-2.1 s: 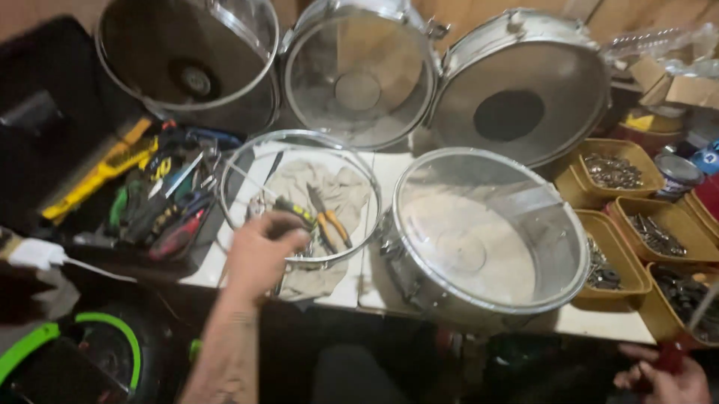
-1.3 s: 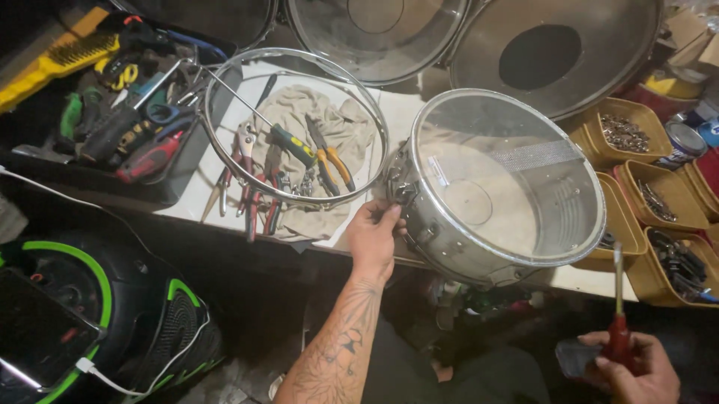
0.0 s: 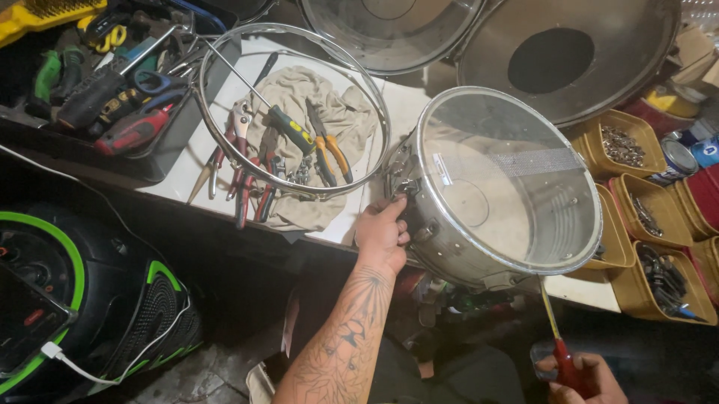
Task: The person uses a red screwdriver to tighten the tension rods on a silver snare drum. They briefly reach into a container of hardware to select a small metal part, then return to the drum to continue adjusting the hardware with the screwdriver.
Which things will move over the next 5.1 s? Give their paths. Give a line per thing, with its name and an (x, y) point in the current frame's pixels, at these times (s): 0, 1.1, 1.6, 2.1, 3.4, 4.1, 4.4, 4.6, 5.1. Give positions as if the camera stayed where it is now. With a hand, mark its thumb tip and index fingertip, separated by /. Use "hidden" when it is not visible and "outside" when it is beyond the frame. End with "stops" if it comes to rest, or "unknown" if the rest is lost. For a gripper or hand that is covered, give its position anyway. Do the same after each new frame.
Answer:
red-handled screwdriver: (559, 346) (550, 346) (551, 347) (548, 347) (449, 275) (437, 252) (446, 248) (452, 243) (454, 240)
left hand: (404, 200)/(389, 202) (397, 202)/(387, 188) (399, 199)/(391, 186) (398, 199)/(393, 181) (348, 229)/(351, 227) (329, 267)/(332, 264) (329, 265)/(333, 262) (334, 262)/(337, 259) (336, 260)/(339, 258)
right hand: (552, 382)/(564, 365) (542, 382)/(557, 367) (546, 384)/(557, 371) (545, 384)/(558, 372) (459, 313)/(458, 274) (440, 289)/(442, 252) (454, 287)/(449, 246) (467, 282)/(449, 237) (469, 279)/(450, 240)

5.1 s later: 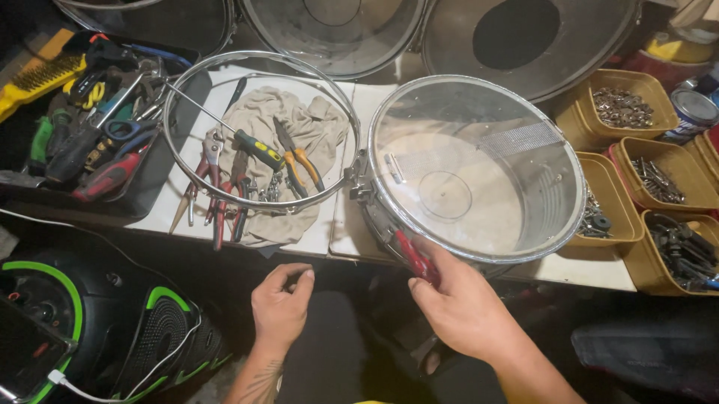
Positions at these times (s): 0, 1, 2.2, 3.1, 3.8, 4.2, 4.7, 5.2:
left hand: (307, 274)/(311, 271) (349, 255)/(346, 252) (358, 207)/(355, 207) (362, 206)/(363, 209) (363, 210)/(364, 206) (354, 211)/(353, 213) (361, 206)/(359, 195) (362, 204)/(355, 192)
right hand: (419, 283)/(405, 244) (417, 287)/(410, 258) (420, 284)/(407, 248) (420, 287)/(407, 246) (418, 283)/(404, 245) (421, 284)/(400, 240) (420, 285)/(401, 242) (418, 284)/(404, 247)

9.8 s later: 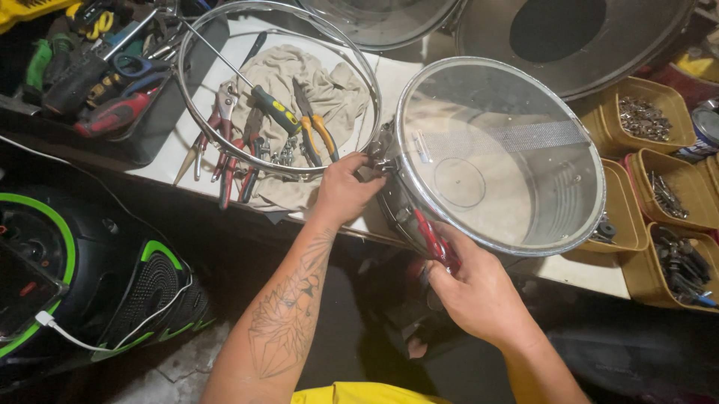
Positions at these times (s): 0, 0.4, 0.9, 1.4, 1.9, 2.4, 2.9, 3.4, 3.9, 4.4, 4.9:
red-handled screwdriver: (424, 224) (424, 228) (446, 299) (482, 333) (428, 314) (403, 296) (471, 312) (550, 301) (554, 256) (563, 264) (563, 264)
left hand: (383, 178)/(382, 169) (382, 178)/(381, 169) (382, 179)/(381, 171) (379, 180)/(372, 168) (381, 179)/(362, 157) (383, 178)/(370, 160) (381, 178)/(365, 159) (368, 181)/(352, 165) (365, 185)/(345, 165) (380, 182)/(363, 163) (381, 179)/(379, 168)
right hand: (434, 266)/(421, 228) (433, 272)/(427, 232) (465, 355)/(462, 308) (483, 376)/(492, 345) (444, 351)/(446, 336) (417, 325)/(409, 310) (471, 347)/(478, 316) (541, 332)/(550, 314) (550, 265)/(566, 253) (502, 306)/(502, 308) (388, 267)/(395, 224)

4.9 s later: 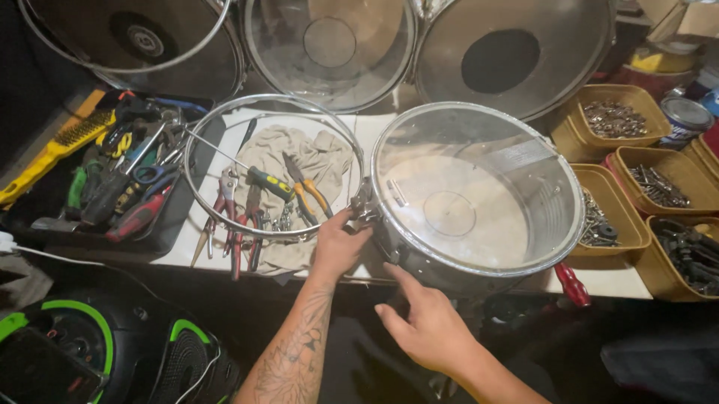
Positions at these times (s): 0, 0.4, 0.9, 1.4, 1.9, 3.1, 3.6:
left hand: (369, 227)/(367, 216) (371, 229)/(365, 217) (370, 228)/(366, 213) (370, 228)/(366, 216) (372, 229)/(364, 214) (355, 218)/(350, 194) (355, 235)/(344, 204)
right hand: (383, 309)/(386, 267) (392, 264)/(395, 251) (362, 290)/(367, 268) (359, 311)/(358, 300) (369, 314)/(368, 301) (411, 187)/(404, 177) (370, 198)/(362, 186)

